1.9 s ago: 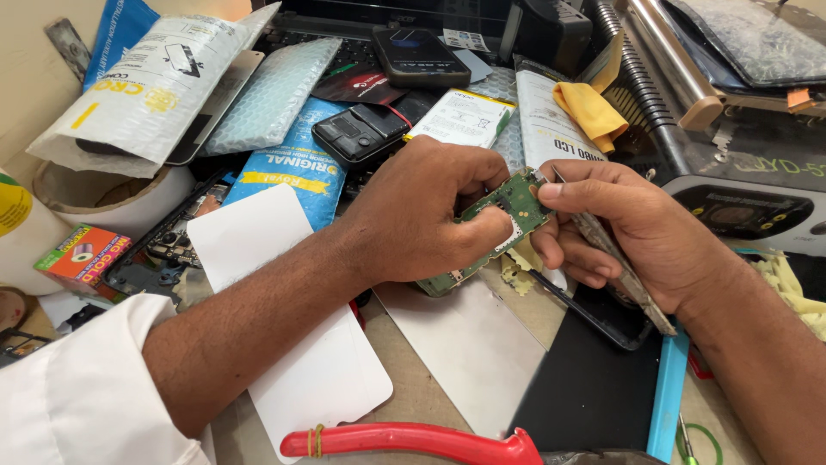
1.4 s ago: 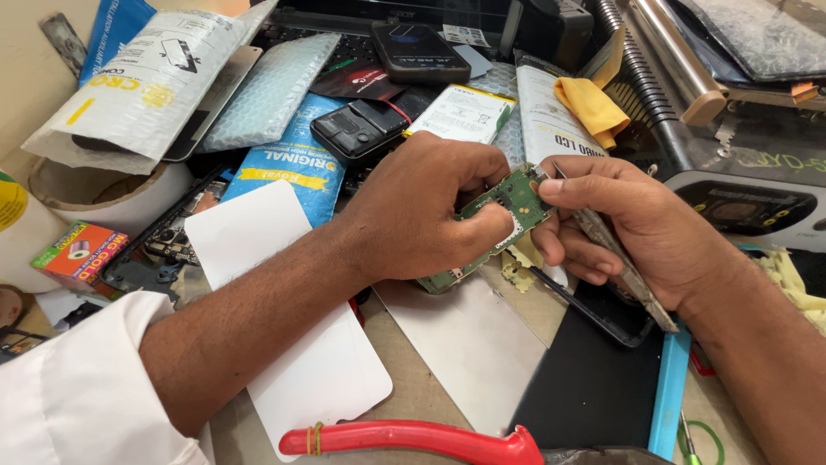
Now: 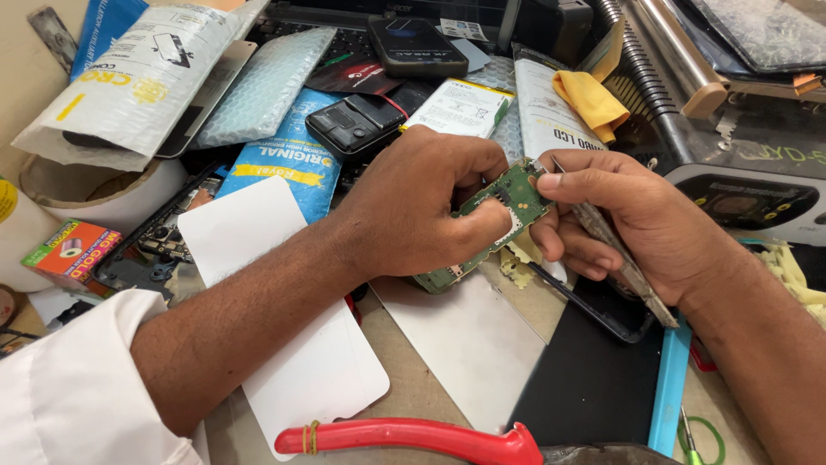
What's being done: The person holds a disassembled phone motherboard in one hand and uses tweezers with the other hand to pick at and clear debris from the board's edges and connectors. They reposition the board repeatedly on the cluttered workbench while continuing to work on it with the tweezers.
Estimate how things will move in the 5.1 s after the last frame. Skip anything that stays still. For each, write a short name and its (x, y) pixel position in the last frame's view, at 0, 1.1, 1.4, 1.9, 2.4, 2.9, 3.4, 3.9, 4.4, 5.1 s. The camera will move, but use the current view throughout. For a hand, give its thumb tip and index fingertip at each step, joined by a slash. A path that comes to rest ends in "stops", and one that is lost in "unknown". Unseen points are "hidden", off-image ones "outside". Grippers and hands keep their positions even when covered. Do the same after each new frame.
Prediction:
green phone motherboard: (487, 223) (476, 232) (476, 230) (478, 233) (480, 238) (483, 240) (491, 223) (486, 225) (480, 221) (480, 220)
metal tweezers: (613, 244) (612, 247) (610, 241) (610, 250) (611, 255) (608, 257) (571, 216) (572, 237) (605, 252) (609, 256)
left hand: (493, 213)/(487, 198) (499, 204)/(518, 141) (492, 202)/(510, 157) (510, 202)/(515, 152) (507, 204)/(519, 161) (505, 207)/(516, 167) (506, 190)/(511, 156) (504, 193)/(511, 153) (502, 202)/(515, 162) (507, 201)/(518, 164)
right hand: (551, 178)/(546, 208) (542, 177)/(533, 201) (536, 173)/(525, 199) (542, 180)/(529, 211) (543, 188)/(527, 213) (542, 196)/(538, 217) (570, 164)/(529, 201) (545, 199)/(528, 215) (539, 194)/(529, 215) (540, 189)/(522, 215)

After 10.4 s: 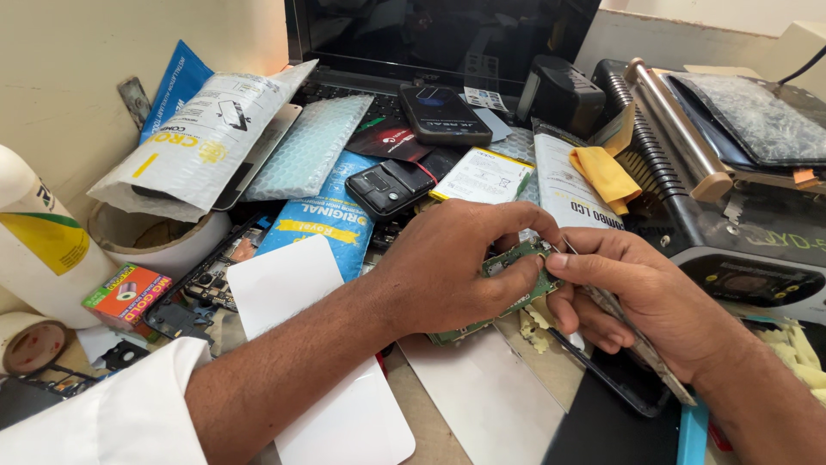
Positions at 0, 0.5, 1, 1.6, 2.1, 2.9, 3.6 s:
right hand: (557, 255)/(541, 278) (554, 253)/(536, 276) (553, 256)/(535, 277) (551, 259)/(529, 278) (548, 260)/(525, 268) (551, 259)/(526, 278) (548, 261)/(535, 290)

